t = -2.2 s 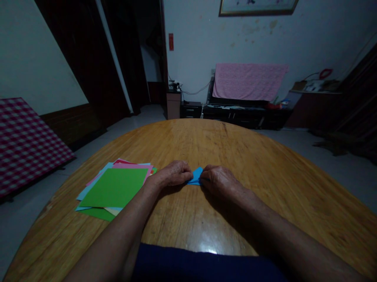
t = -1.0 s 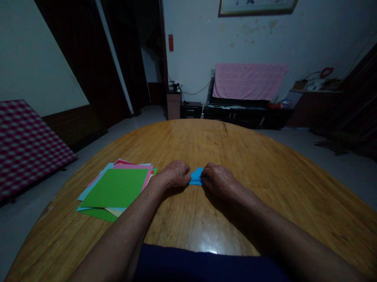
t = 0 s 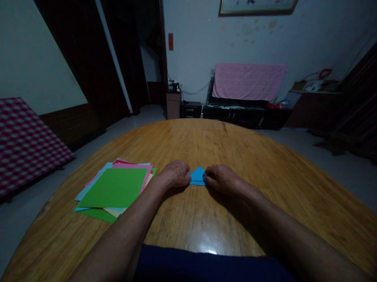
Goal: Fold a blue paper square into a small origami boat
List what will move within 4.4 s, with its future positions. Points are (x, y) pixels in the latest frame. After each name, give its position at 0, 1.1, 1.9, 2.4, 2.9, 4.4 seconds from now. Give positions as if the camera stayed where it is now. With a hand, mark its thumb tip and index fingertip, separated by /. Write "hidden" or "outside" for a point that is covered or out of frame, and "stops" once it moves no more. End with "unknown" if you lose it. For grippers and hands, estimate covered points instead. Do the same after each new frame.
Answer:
folded blue paper: (197, 177) (198, 176) (204, 178) (205, 177) (205, 178) (201, 176)
left hand: (187, 177)/(185, 181) (189, 179)/(192, 180) (193, 181)/(196, 184) (199, 181)/(195, 184) (202, 178)/(196, 182) (193, 177)/(194, 179)
right hand: (207, 177)/(206, 181) (207, 178)/(205, 180) (218, 183)/(212, 180) (220, 179)/(219, 183) (220, 180)/(219, 182) (208, 193)/(203, 187)

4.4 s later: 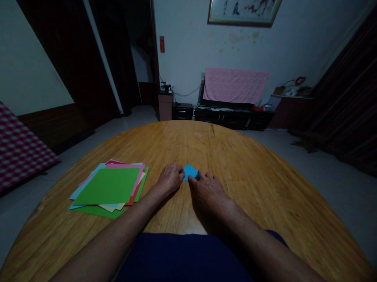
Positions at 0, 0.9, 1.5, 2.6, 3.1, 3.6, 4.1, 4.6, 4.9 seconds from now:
right hand: (195, 187)/(192, 182) (196, 177)/(193, 181) (193, 182)/(189, 181) (192, 180)/(188, 182) (209, 174)/(209, 179) (198, 178)/(200, 176) (198, 178)/(200, 178) (197, 173)/(195, 169) (194, 167)/(194, 162)

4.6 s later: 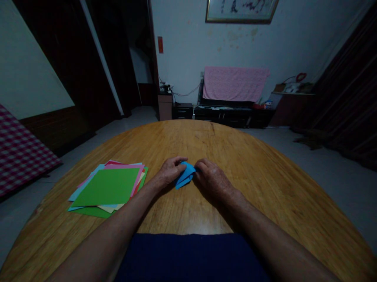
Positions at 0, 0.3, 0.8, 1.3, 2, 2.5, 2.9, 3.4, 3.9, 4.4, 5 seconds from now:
folded blue paper: (186, 175) (188, 165) (189, 164) (191, 175) (193, 174) (194, 175) (194, 175) (194, 175) (193, 175) stops
right hand: (197, 172)/(195, 168) (194, 166)/(194, 161) (200, 167)/(197, 167) (198, 181)/(197, 184) (203, 176)/(202, 182) (205, 175)/(208, 182) (206, 177)/(209, 182) (207, 178)/(211, 183) (207, 178)/(211, 182) (207, 178)/(211, 181) (206, 179)/(205, 177)

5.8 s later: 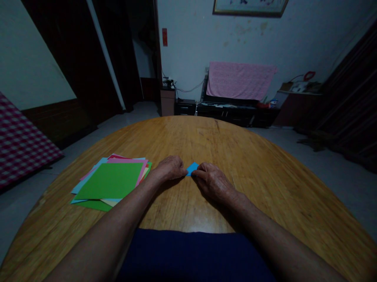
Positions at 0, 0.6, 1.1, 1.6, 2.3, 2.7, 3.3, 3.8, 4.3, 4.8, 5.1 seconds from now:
left hand: (186, 171)/(179, 176) (183, 172)/(177, 175) (182, 172)/(176, 175) (180, 173)/(178, 174) (180, 173)/(179, 175) (182, 174)/(179, 175) (189, 171)/(193, 174) (193, 174)/(193, 176) (196, 175)/(196, 173) (191, 170)/(195, 172) (191, 170)/(194, 172)
right hand: (195, 176)/(192, 178) (195, 177)/(192, 181) (194, 177)/(191, 180) (194, 178)/(194, 183) (195, 180)/(191, 180) (195, 180)/(191, 179) (203, 175)/(195, 176) (212, 170)/(211, 175) (208, 171)/(209, 177) (201, 169)/(201, 175) (200, 169)/(200, 175)

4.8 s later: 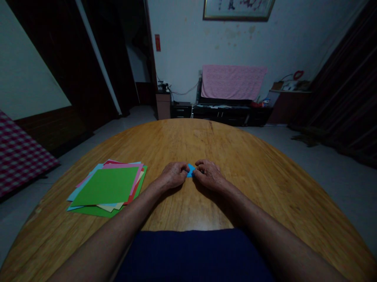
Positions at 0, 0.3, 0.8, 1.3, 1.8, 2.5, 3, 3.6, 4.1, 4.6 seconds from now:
right hand: (195, 170)/(195, 176) (195, 170)/(194, 176) (195, 171)/(196, 178) (197, 176)/(198, 179) (203, 178)/(198, 175) (197, 178)/(189, 176) (198, 178)/(190, 177) (199, 177)/(191, 173) (197, 173)/(191, 173) (197, 172)/(192, 172)

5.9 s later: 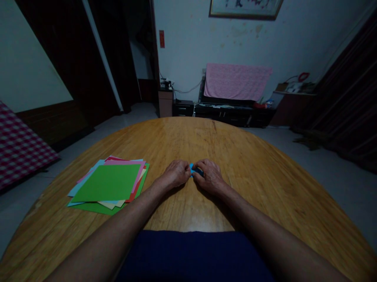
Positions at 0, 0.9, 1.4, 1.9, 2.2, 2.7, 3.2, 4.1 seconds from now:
left hand: (189, 171)/(188, 175) (195, 174)/(189, 175) (196, 174)/(189, 174) (198, 174)/(190, 173) (198, 174)/(189, 174) (198, 173)/(190, 174) (196, 174)/(189, 174) (190, 175)/(188, 175)
right hand: (195, 173)/(194, 170) (206, 171)/(206, 175) (207, 171)/(209, 178) (210, 172)/(211, 180) (210, 171)/(211, 179) (210, 172)/(211, 178) (204, 173)/(203, 171) (210, 176)/(206, 170)

